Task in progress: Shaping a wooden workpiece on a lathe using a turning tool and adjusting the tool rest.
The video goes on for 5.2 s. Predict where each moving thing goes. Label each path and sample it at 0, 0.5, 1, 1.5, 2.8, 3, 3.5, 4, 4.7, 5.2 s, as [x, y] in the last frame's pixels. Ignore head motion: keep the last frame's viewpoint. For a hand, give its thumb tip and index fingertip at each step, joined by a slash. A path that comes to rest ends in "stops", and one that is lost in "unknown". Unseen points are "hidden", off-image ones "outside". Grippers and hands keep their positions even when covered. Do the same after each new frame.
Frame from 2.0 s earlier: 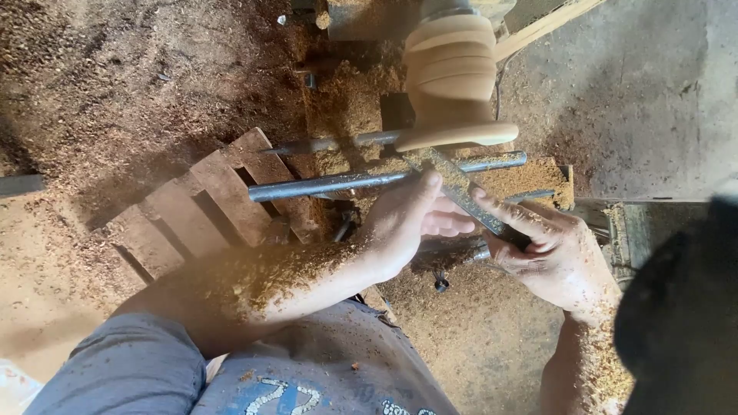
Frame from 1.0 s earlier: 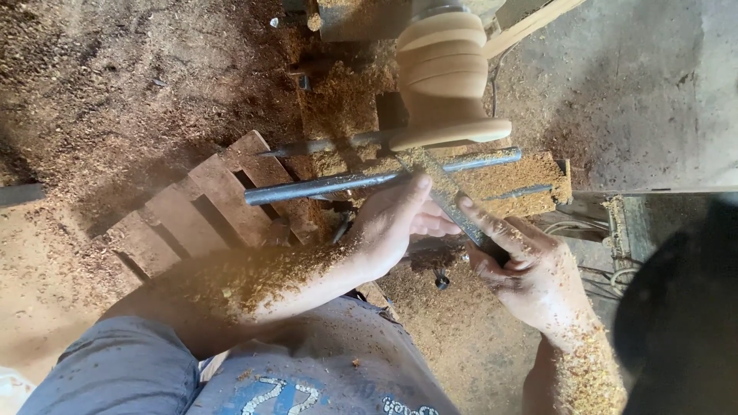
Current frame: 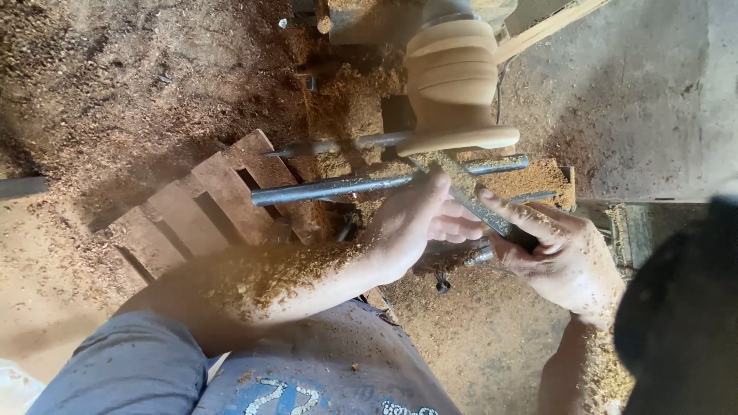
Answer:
flat steel turning chisel: [475, 201] [473, 201] [460, 210] [453, 215] [427, 225] [422, 230] [447, 231] [447, 224] [439, 222] [431, 226]
left hand: [440, 178]/[464, 201] [438, 178]/[461, 201] [429, 189]/[450, 210] [426, 191]/[441, 214] [412, 196]/[420, 239] [405, 203]/[410, 251] [425, 206]/[440, 231] [427, 198]/[442, 223] [423, 199]/[436, 221] [416, 200]/[419, 238]
right hand: [499, 238]/[485, 195] [489, 244]/[483, 197] [476, 257]/[473, 211] [464, 259]/[465, 213] [425, 275]/[441, 229] [412, 288]/[436, 245] [447, 284]/[465, 240] [450, 270]/[461, 225] [440, 271]/[454, 225] [427, 277]/[447, 231]

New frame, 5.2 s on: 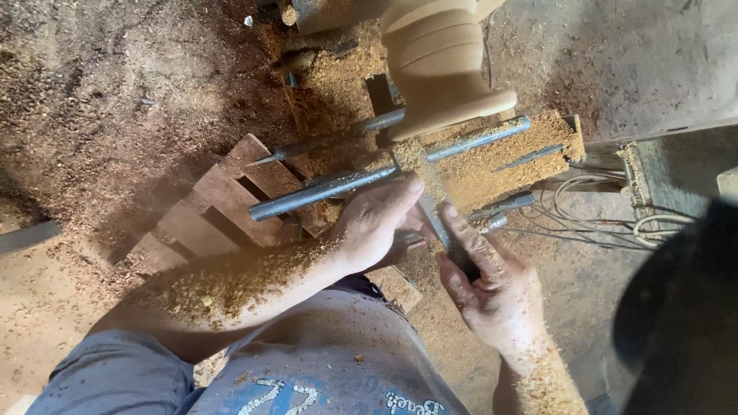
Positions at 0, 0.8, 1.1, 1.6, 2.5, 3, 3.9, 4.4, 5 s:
flat steel turning chisel: [435, 210] [455, 198] [455, 198] [462, 210] [232, 348] outside outside outside [84, 199]
left hand: [415, 186]/[424, 225] [426, 182]/[449, 194] [428, 183]/[450, 200] [430, 185]/[448, 214] [244, 332]/[263, 320] outside/[22, 353] [2, 206]/[24, 225] [9, 186]/[22, 210] [107, 196]/[114, 216]
right hand: [440, 262]/[453, 212] [469, 245]/[470, 195] [469, 244]/[470, 196] [464, 255]/[472, 206] [274, 402]/[269, 359] [164, 409]/[184, 358] [352, 196]/[381, 161] [451, 107]/[477, 82] [504, 112]/[505, 100]

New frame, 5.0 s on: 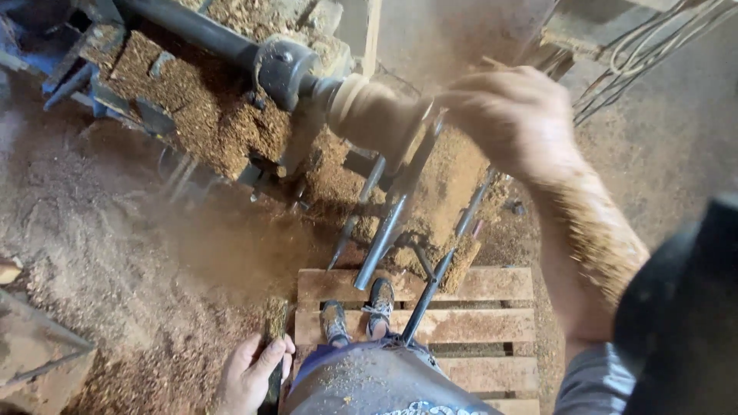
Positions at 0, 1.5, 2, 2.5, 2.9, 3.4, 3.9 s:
flat steel turning chisel: [274, 349] [349, 173] [351, 163] [344, 169] stops
steel bar tool rest: [401, 196] [401, 196] [401, 196] [401, 196] [405, 181] [417, 172] [415, 170]
coil spring shock absorber: hidden hidden [388, 285] [398, 298] [408, 300] [448, 285] [446, 285]
left hand: [281, 342]/[292, 353] [351, 175]/[348, 156] [349, 169]/[355, 155] [355, 185]/[360, 188] [378, 247]/[382, 257] [351, 218]/[355, 226] [342, 198]/[340, 206]
right hand: [432, 101]/[427, 96] [358, 249]/[381, 239] [357, 295]/[362, 296] [363, 348]/[381, 335] [387, 352]/[399, 337] [452, 330]/[459, 315] [443, 330]/[452, 315]

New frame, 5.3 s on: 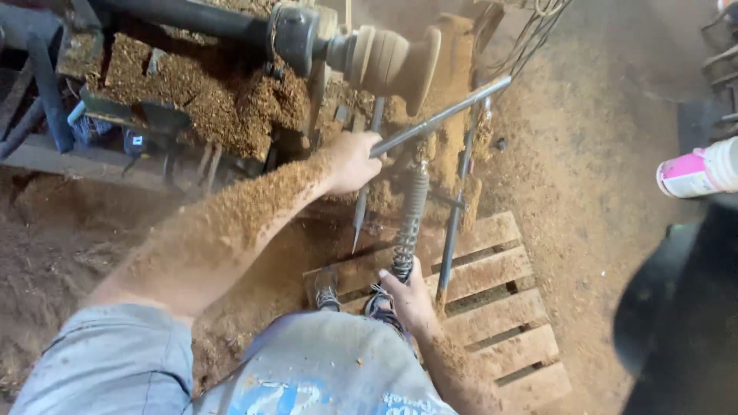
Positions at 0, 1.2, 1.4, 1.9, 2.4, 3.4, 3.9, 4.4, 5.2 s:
flat steel turning chisel: [339, 122] [393, 181] [427, 228] [578, 201] [533, 146] [489, 71] stops
coil spring shock absorber: [411, 221] [408, 191] stops
left hand: [377, 171]/[382, 169] [393, 199]/[397, 205] [422, 268]/[429, 293] [550, 238]/[539, 232] [537, 160]/[534, 148] [471, 77]/[495, 88] [467, 74]/[492, 92] stops
right hand: [384, 273]/[400, 259] [530, 286]/[517, 271] [517, 266]/[498, 257] [577, 212]/[557, 205] [557, 174]/[531, 117] [516, 95]/[493, 73] [510, 94]/[490, 74] [516, 106]/[500, 76] [514, 99]/[496, 71]

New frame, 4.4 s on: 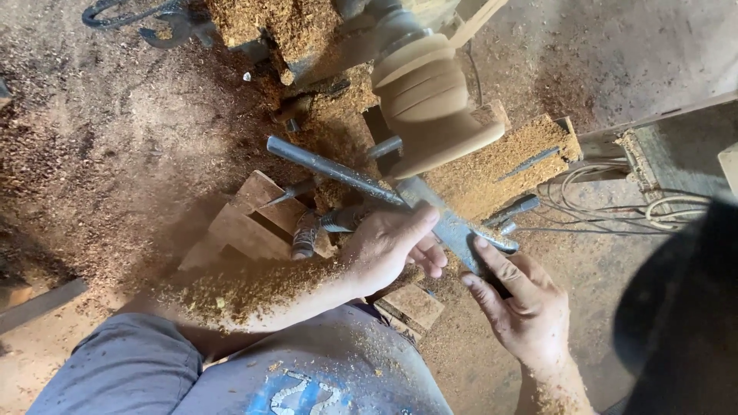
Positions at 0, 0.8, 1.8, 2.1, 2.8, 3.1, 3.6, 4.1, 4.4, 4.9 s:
flat steel turning chisel: [453, 234] [456, 232] [450, 233] [453, 230] [449, 232] [444, 235] [405, 265] [358, 273] [319, 250] [322, 227]
left hand: [430, 212]/[443, 258] [433, 211]/[446, 260] [430, 213]/[439, 257] [431, 213]/[441, 252] [428, 215]/[437, 252] [425, 217]/[431, 258] [391, 275]/[395, 279] [355, 329]/[333, 264] [301, 301]/[295, 240] [299, 278]/[298, 220]
right hand: [464, 285]/[482, 245] [470, 278]/[484, 235] [465, 280]/[479, 238] [471, 274]/[483, 232] [467, 275]/[479, 234] [459, 281]/[473, 240] [395, 333]/[434, 279] [374, 265]/[359, 272] [348, 238]/[331, 259] [351, 210]/[326, 241]

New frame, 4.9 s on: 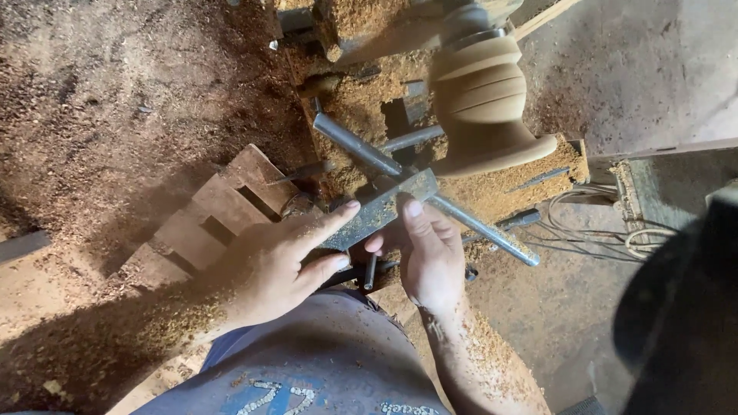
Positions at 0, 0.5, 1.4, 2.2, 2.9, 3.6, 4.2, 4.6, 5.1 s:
flat steel turning chisel: [376, 214] [376, 211] [387, 233] [397, 242] [379, 222] [365, 198] [380, 219] [414, 257] [263, 219]
left hand: [341, 263]/[351, 204] [340, 259]/[355, 200] [365, 286]/[367, 223] [383, 295]/[376, 237] [352, 270]/[359, 212] [326, 235]/[351, 183] [354, 272]/[364, 207] [401, 315]/[396, 244] [292, 273]/[290, 267]
right hand: [413, 202]/[378, 230] [415, 198]/[378, 228] [426, 212]/[391, 253] [435, 222]/[403, 270] [418, 207]/[381, 244] [406, 192]/[363, 227] [418, 206]/[385, 241] [446, 248]/[440, 287] [428, 320]/[411, 319]

